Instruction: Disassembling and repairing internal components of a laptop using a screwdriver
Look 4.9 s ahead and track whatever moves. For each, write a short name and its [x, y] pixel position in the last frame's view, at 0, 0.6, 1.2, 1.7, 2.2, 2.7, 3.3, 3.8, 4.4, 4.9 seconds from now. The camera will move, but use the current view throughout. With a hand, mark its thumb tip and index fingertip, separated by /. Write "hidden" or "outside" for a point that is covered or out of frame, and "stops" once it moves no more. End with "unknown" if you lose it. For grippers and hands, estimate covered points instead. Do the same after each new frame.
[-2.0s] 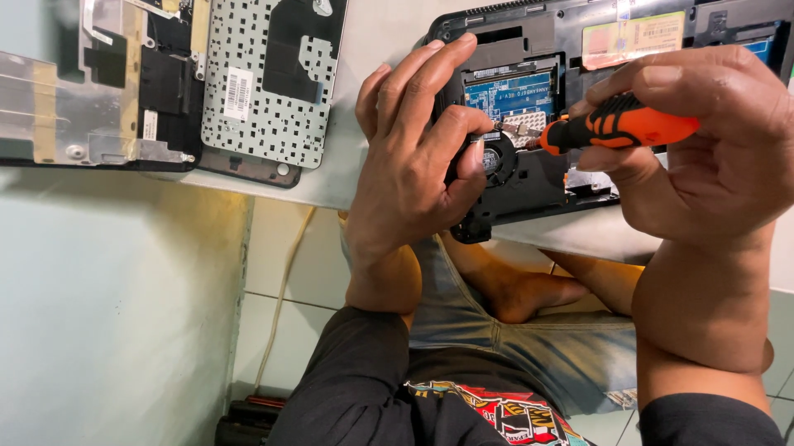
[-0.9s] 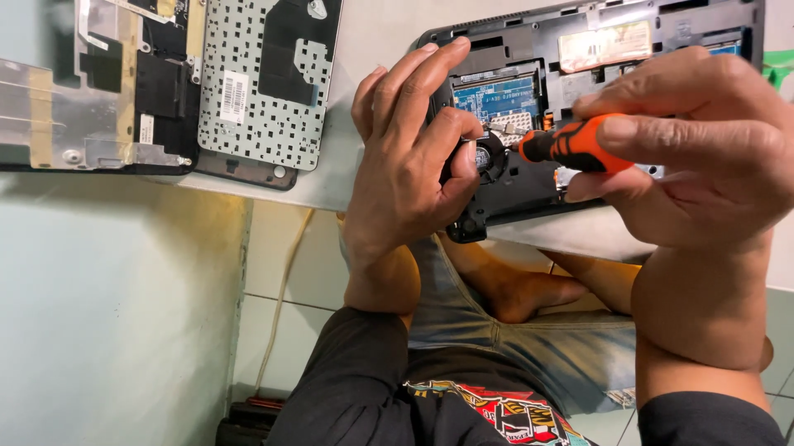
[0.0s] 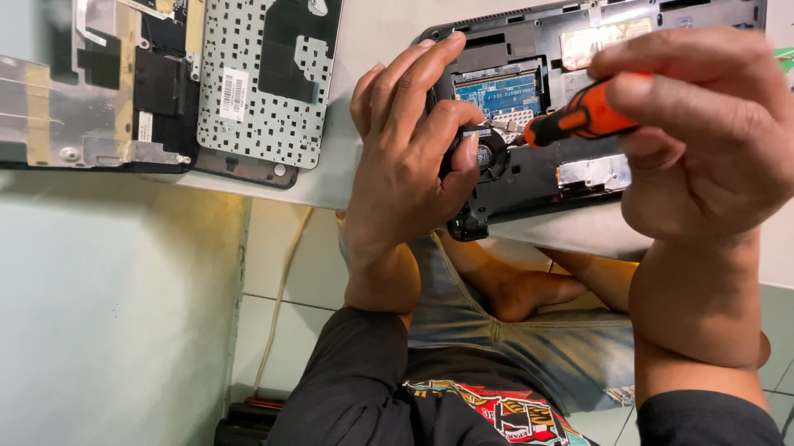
orange and black screwdriver: [586, 114] [589, 113] [592, 106] [589, 120] [576, 124] [577, 116] [580, 113] [573, 129] [580, 119] [592, 114]
left hand: [465, 135]/[472, 128] [470, 128]/[469, 116] [356, 366]/[491, 394] [400, 124]/[391, 134] [427, 134]/[432, 126] [460, 124]/[461, 110] [461, 120]/[465, 112] [466, 122]/[478, 112] [476, 125]/[477, 122] [482, 133]/[479, 128]
right hand: [638, 133]/[615, 96] [664, 125]/[640, 83] [661, 122]/[637, 39] [642, 129]/[634, 80] [610, 211]/[624, 81] [632, 133]/[615, 74] [635, 130]/[620, 75] [586, 180]/[603, 86] [615, 155]/[614, 71] [639, 138]/[645, 72]

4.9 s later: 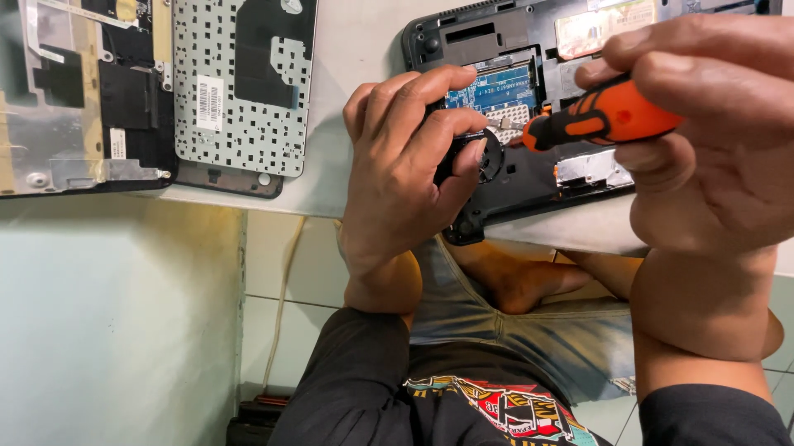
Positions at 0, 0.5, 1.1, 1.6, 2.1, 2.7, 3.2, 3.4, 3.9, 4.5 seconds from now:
orange and black screwdriver: [595, 118] [639, 101] [655, 71] [661, 71] [716, 84] [680, 93] [639, 68] [567, 114] [537, 131] hidden
left hand: [476, 136]/[475, 129] [501, 163]/[485, 136] [369, 96]/[374, 103] [362, 111]/[369, 91] [456, 138]/[471, 125] [472, 134]/[467, 126] [452, 151]/[467, 123] [449, 152]/[467, 123] [446, 140]/[465, 119] [424, 124]/[458, 107]
right hand: [648, 145]/[654, 69] [707, 127]/[723, 34] [702, 76]/[724, 6] [724, 88]/outside [709, 151]/[696, 62] [733, 39]/[661, 73] [644, 41]/[614, 18] [544, 127]/[544, 84] [500, 133]/[495, 113] [506, 128]/[512, 111]

